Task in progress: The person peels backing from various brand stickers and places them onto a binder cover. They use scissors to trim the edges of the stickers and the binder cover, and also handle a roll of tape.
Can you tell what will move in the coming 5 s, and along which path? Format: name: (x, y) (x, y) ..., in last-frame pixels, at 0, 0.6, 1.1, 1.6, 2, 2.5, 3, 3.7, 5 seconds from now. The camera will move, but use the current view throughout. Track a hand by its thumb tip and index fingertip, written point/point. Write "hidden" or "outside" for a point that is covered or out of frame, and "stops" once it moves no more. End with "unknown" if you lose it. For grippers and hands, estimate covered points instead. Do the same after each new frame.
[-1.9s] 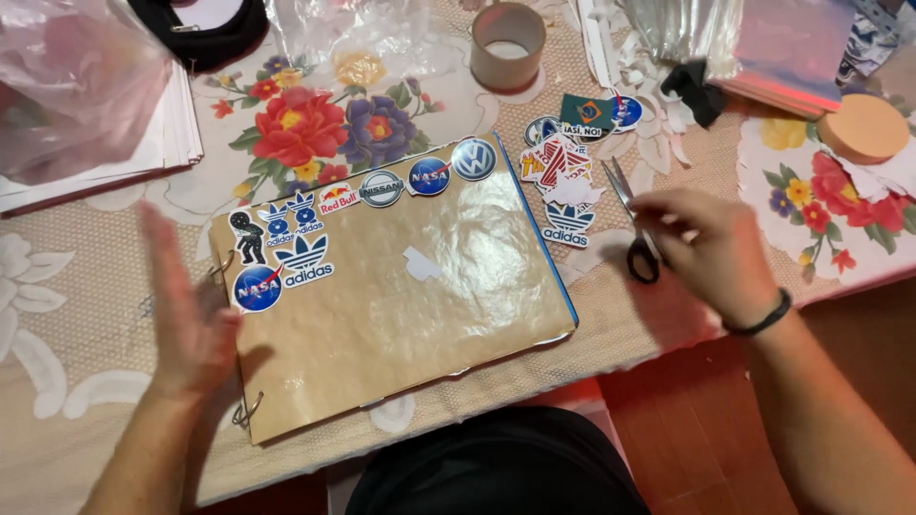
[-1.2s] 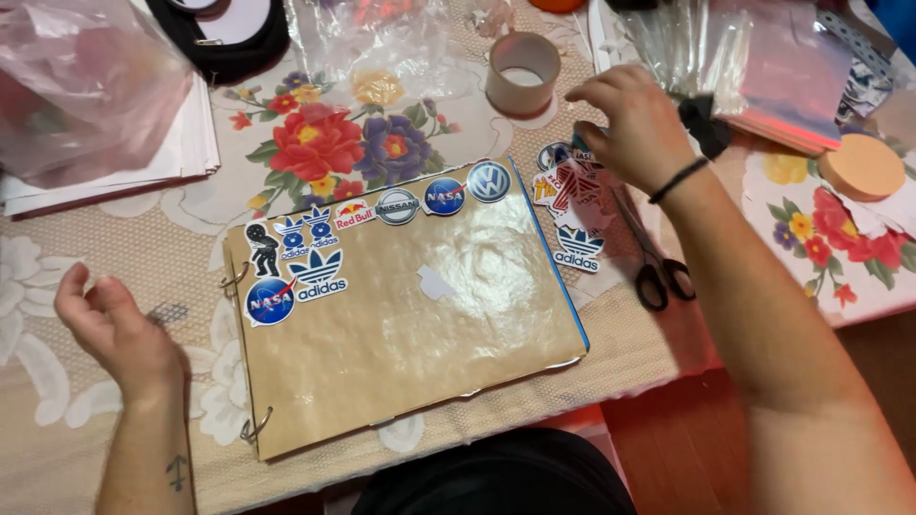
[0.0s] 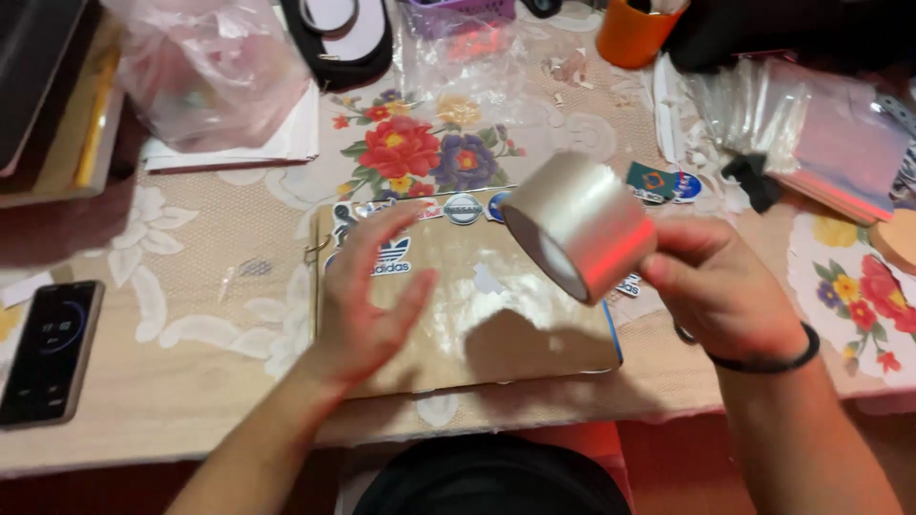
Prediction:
roll of clear packing tape: (578, 226) (494, 329) (472, 358) (471, 374) (460, 368) (466, 376) (457, 382) (467, 378) (493, 344)
left hand: (430, 270)/(417, 215) (462, 362)/(478, 322) (401, 353)/(428, 329) (417, 373)/(446, 351) (455, 418)/(452, 407) (406, 366)/(416, 366) (409, 363)/(404, 370) (414, 380)/(421, 377) (437, 353)/(460, 317)
right hand: (646, 264)/(615, 237) (535, 361)/(528, 343) (526, 381)/(512, 363) (483, 459)/(518, 372) (475, 453)/(505, 367) (474, 457)/(509, 380) (465, 463)/(512, 404) (478, 465)/(525, 371) (503, 385)/(528, 347)

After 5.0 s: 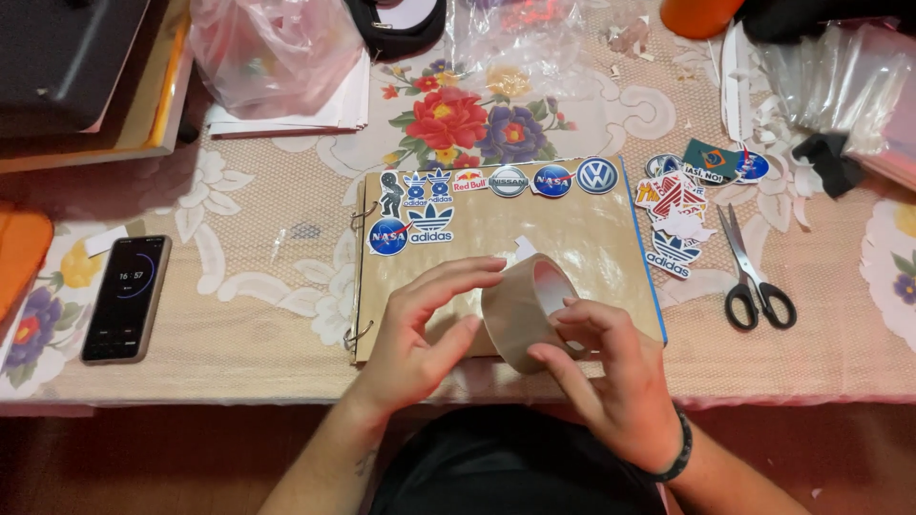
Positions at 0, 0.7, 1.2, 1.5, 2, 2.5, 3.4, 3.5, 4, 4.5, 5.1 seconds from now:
roll of clear packing tape: (532, 313) (547, 305) (548, 316) (553, 312) (553, 336) (564, 338) (564, 355) (564, 355) (559, 368) (564, 362) (564, 369)
left hand: (476, 317)/(501, 283) (509, 297)/(506, 301) (524, 293)/(519, 298) (532, 308)/(537, 277) (529, 293)/(523, 283) (535, 313)/(524, 295) (545, 331)/(534, 311) (546, 333)/(534, 312) (547, 339)/(536, 314) (546, 333)/(532, 314) (539, 338)/(541, 322)
right hand: (539, 355)/(567, 319) (529, 356)/(551, 327) (544, 333)/(579, 301) (545, 335)/(580, 306) (546, 337)/(571, 325) (552, 354)/(548, 345) (558, 374)/(553, 363) (559, 376)/(549, 364) (568, 385)/(564, 374) (560, 382)/(546, 365) (585, 363)/(578, 357)

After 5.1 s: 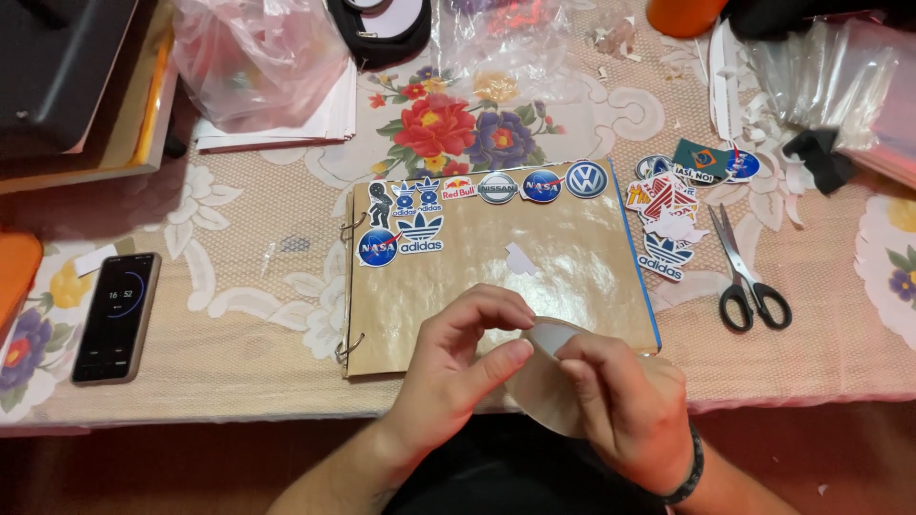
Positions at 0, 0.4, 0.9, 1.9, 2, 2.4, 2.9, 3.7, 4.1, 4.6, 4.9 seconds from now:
roll of clear packing tape: (552, 375) (568, 360) (568, 359) (565, 342) (551, 335) (538, 283) (541, 282) (533, 279) (529, 274) stops
black-handled scissors: (741, 272) (741, 272) (741, 272) (741, 272) (741, 272) (741, 272) (739, 274) (744, 280) (725, 275) (618, 220) (609, 216)
left hand: (525, 344)/(527, 328) (529, 350)/(522, 352) (520, 356)/(501, 365) (525, 322)/(522, 325) (517, 305)/(512, 310) (536, 286)/(539, 276) (544, 228)/(532, 231) (523, 215)/(532, 234) (528, 202)/(529, 215) (538, 196)/(527, 204) (537, 196)/(526, 207)
right hand: (575, 367)/(568, 361) (560, 373)/(572, 368) (562, 377)/(572, 372) (576, 354)/(588, 342) (541, 373)/(583, 328) (534, 294)/(576, 240) (727, 312)/(747, 277) (754, 310)/(772, 308) (716, 334)/(716, 283) (637, 274)/(617, 230) (628, 273)/(601, 227)

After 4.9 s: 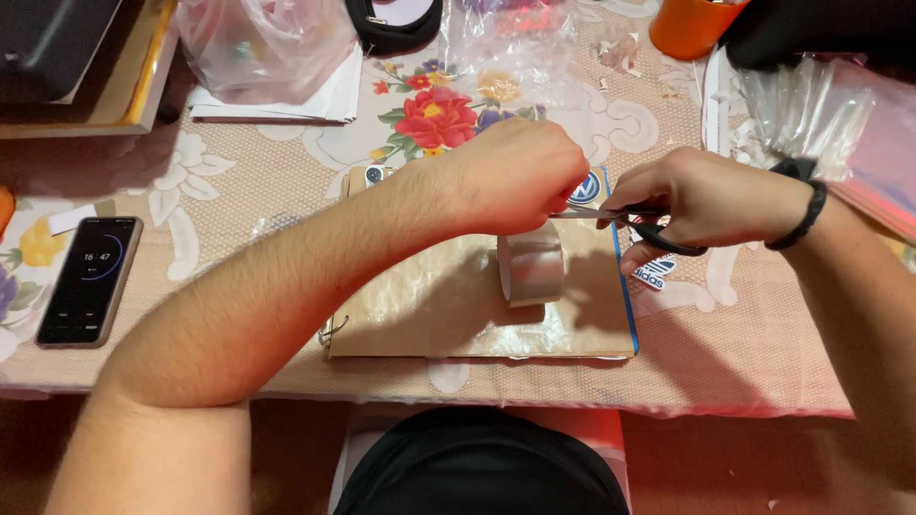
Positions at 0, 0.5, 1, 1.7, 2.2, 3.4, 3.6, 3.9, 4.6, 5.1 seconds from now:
roll of clear packing tape: (531, 266) (532, 264) (532, 264) (531, 258) (531, 258) (543, 276) (540, 274) (540, 274) (541, 274) (548, 285)
black-handled scissors: (620, 216) (613, 216) (616, 217) (606, 218) (599, 213) (594, 263) (589, 263) (588, 263) (592, 264) (596, 264)
left hand: (546, 193)/(535, 202) (552, 195)/(541, 199) (552, 195)/(536, 202) (387, 204)/(392, 194) (259, 240)/(261, 233) (272, 202)/(254, 207) (269, 182)/(271, 181) (231, 193)/(254, 169) (377, 180)/(376, 169) (560, 242)/(560, 237)
right hand: (627, 275)/(604, 229) (618, 269)/(599, 231) (620, 272)/(595, 232) (616, 263)/(600, 228) (608, 260)/(594, 227) (565, 294)/(576, 281) stops

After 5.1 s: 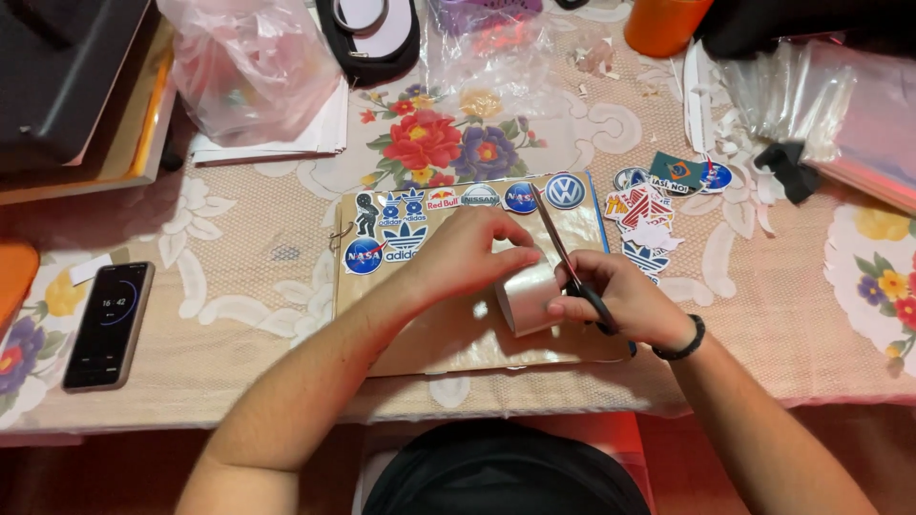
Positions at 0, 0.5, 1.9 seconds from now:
roll of clear packing tape: (530, 296) (530, 288) (510, 281)
black-handled scissors: (571, 272) (567, 272) (621, 266)
left hand: (534, 253)/(537, 248) (528, 241)/(523, 242) (541, 208)/(533, 211)
right hand: (551, 309)/(556, 289) (546, 300)/(554, 293) (627, 332)/(640, 285)

